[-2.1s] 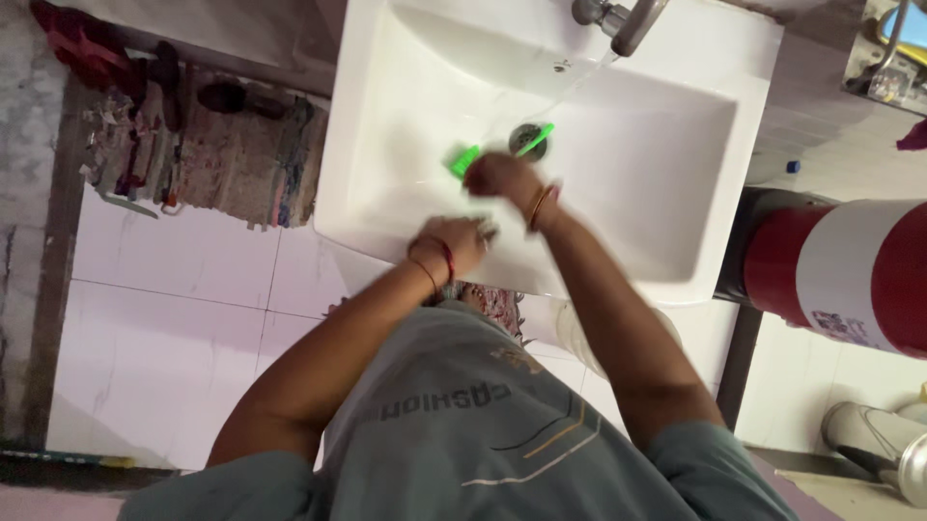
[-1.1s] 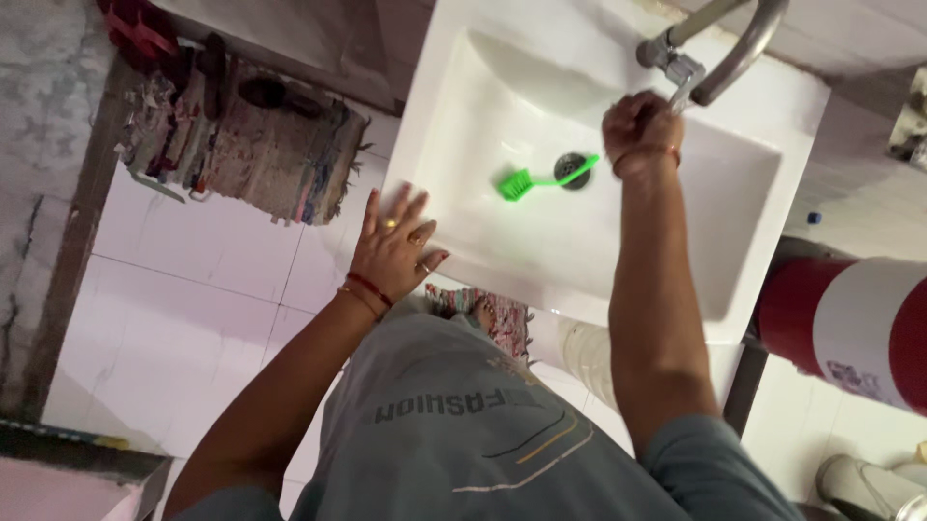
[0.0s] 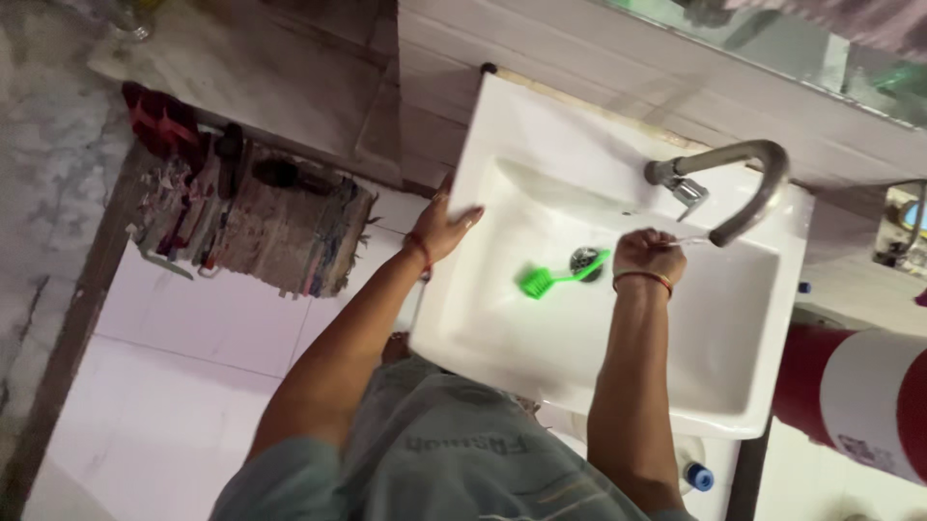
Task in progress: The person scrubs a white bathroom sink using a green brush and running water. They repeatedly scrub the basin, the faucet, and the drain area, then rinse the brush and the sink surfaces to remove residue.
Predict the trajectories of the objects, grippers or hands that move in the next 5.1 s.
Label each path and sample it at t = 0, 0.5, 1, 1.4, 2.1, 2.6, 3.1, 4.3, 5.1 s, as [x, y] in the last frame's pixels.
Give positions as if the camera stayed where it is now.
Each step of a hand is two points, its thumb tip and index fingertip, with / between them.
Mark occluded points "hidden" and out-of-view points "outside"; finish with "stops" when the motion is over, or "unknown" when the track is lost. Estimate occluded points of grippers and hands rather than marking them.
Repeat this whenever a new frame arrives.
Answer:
left hand: [481, 212]/[457, 171] [482, 101]/[466, 71] [425, 261]/[408, 215] [494, 374]/[483, 351] [491, 369]/[481, 341] [526, 399]/[517, 359] [342, 283]/[348, 271] [514, 380]/[528, 378] [550, 217]/[562, 224]
right hand: [666, 229]/[667, 234] [501, 123]/[523, 101] [406, 307]/[428, 268] [574, 319]/[563, 322] [534, 383]/[531, 375] [695, 393]/[694, 381] [683, 410]/[663, 382] [600, 207]/[600, 225] [544, 316]/[524, 315]

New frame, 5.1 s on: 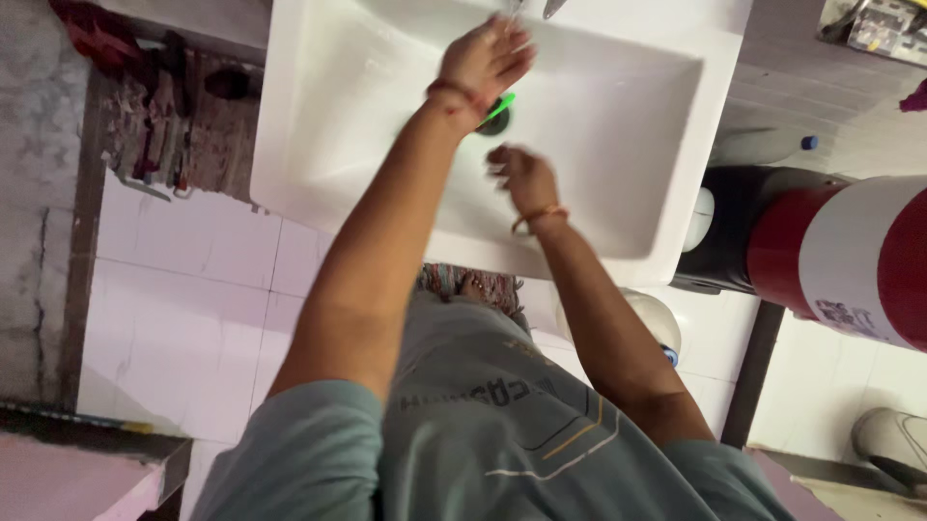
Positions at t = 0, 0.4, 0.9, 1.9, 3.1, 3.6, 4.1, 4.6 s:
green scrub brush: [495, 110] [495, 110] [495, 110] [531, 99] [468, 47] [478, 86] [462, 10] [453, 84]
left hand: [495, 20]/[512, 29] [446, 146]/[424, 179] [560, 257]/[547, 249] [436, 198]/[423, 193] [432, 191]/[414, 198] [432, 189]/[417, 188] stops
right hand: [508, 144]/[488, 151] outside/[484, 12] [609, 247]/[608, 233] [554, 119]/[558, 123] [506, 75]/[515, 78] [517, 103]/[520, 106] [513, 37]/[514, 41] [481, 110]/[489, 116]

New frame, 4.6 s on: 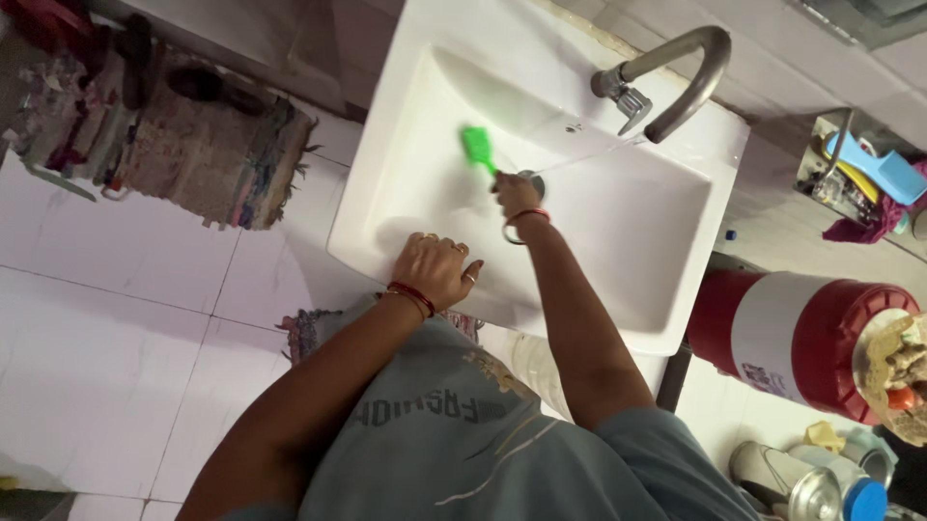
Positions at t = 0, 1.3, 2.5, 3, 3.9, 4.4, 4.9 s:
green scrub brush: [490, 166] [649, 212] [730, 194] [753, 187] [774, 175] [776, 177] [777, 221]
left hand: [479, 265]/[459, 262] [501, 277]/[476, 274] [498, 268]/[479, 268] [498, 265]/[480, 266] [495, 262]/[479, 264] [492, 262]/[474, 263] [484, 268]/[467, 269]
right hand: [502, 188]/[507, 194] [658, 218]/[644, 226] [735, 193]/[731, 209] [746, 183]/[733, 195] [754, 171]/[742, 177] [759, 180]/[748, 194] [770, 232]/[757, 244]

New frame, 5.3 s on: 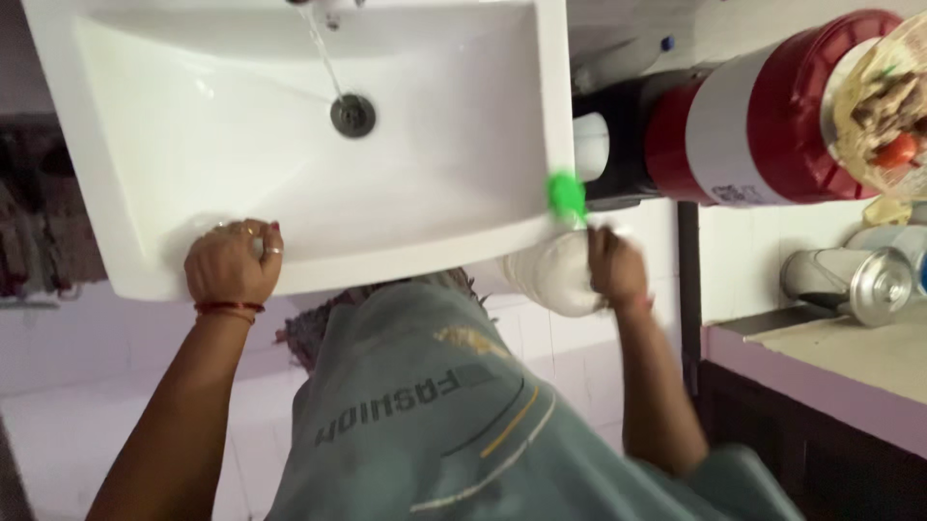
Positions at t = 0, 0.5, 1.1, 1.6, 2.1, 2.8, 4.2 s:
green scrub brush: [579, 220] [449, 229] [392, 223] [410, 160] [438, 55] [426, 55] [427, 51]
left hand: [272, 225]/[264, 236] [286, 191]/[280, 197] [231, 182]/[232, 188] [225, 190]/[223, 198] [215, 196]/[213, 199] stops
right hand: [588, 232]/[590, 229] [454, 246]/[457, 245] [425, 238]/[432, 247] [411, 165]/[428, 170] [436, 70]/[440, 74] [434, 71]/[436, 69] [412, 48]/[423, 57]

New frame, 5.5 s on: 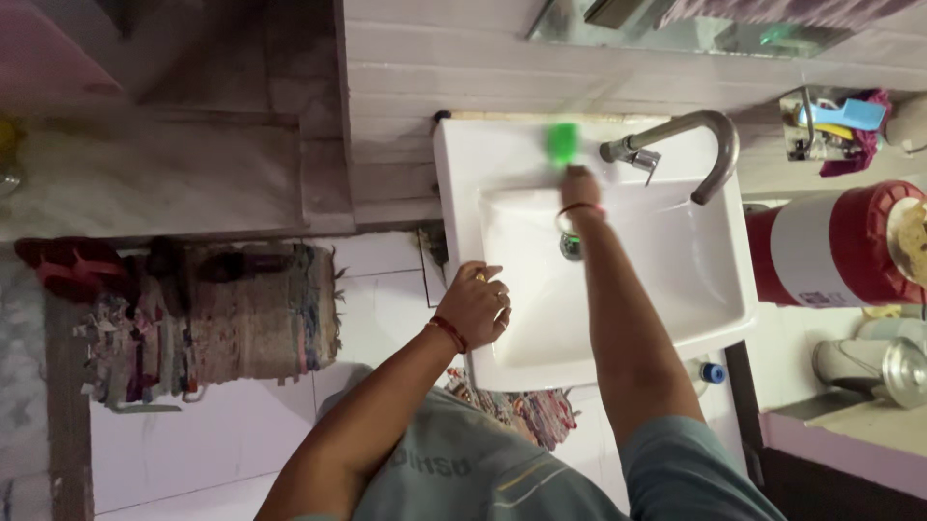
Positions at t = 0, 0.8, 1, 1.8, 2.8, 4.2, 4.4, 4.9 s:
green scrub brush: [568, 162] [490, 198] [572, 164] [499, 172] [506, 295] [595, 217] [572, 208] [565, 206]
left hand: [503, 311]/[499, 310] [496, 307]/[492, 306] [496, 306]/[492, 306] [497, 305]/[494, 307] [522, 237]/[509, 239] [537, 251]/[521, 253] [541, 244]/[522, 246] [540, 240]/[520, 238]
right hand: [564, 177]/[560, 175] [516, 199]/[519, 208] [562, 169]/[563, 182] [526, 172]/[527, 178] [509, 297]/[514, 306] [591, 229]/[589, 230] [558, 216]/[561, 221] [541, 231]/[541, 223]

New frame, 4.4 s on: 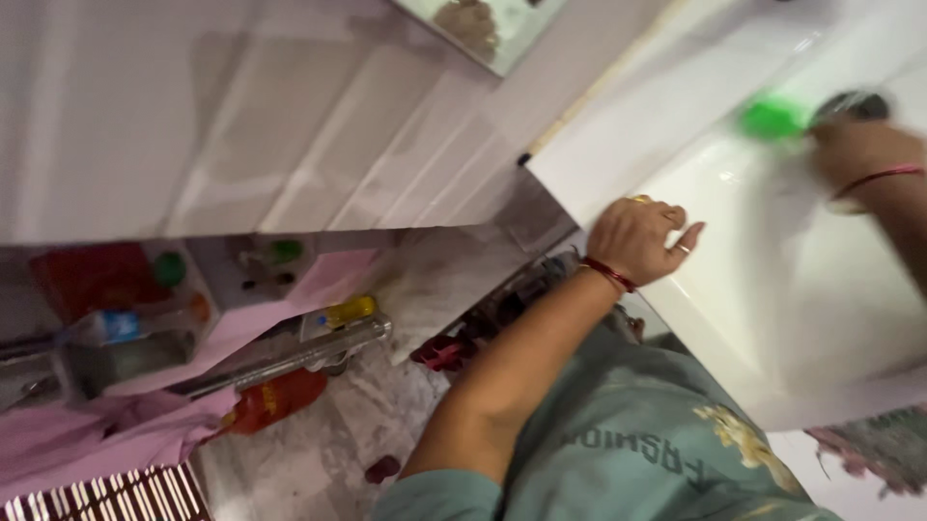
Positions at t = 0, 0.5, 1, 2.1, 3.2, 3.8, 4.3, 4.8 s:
green scrub brush: [804, 126] [801, 121] [772, 398] [867, 421] [841, 209] outside [788, 165] [866, 55]
left hand: [700, 224]/[676, 230] [696, 219]/[670, 220] [696, 257]/[664, 257] [804, 359]/[769, 347] [796, 357]/[778, 344] [786, 365]/[761, 347] [793, 356]/[762, 338] [792, 357]/[767, 339]
right hand: [774, 149]/[790, 151] [761, 173]/[764, 159] [791, 402]/[791, 406] [884, 432]/[861, 434] [855, 211]/[855, 220] [915, 189]/[901, 193] [810, 172]/[812, 182] [848, 74]/[837, 78]

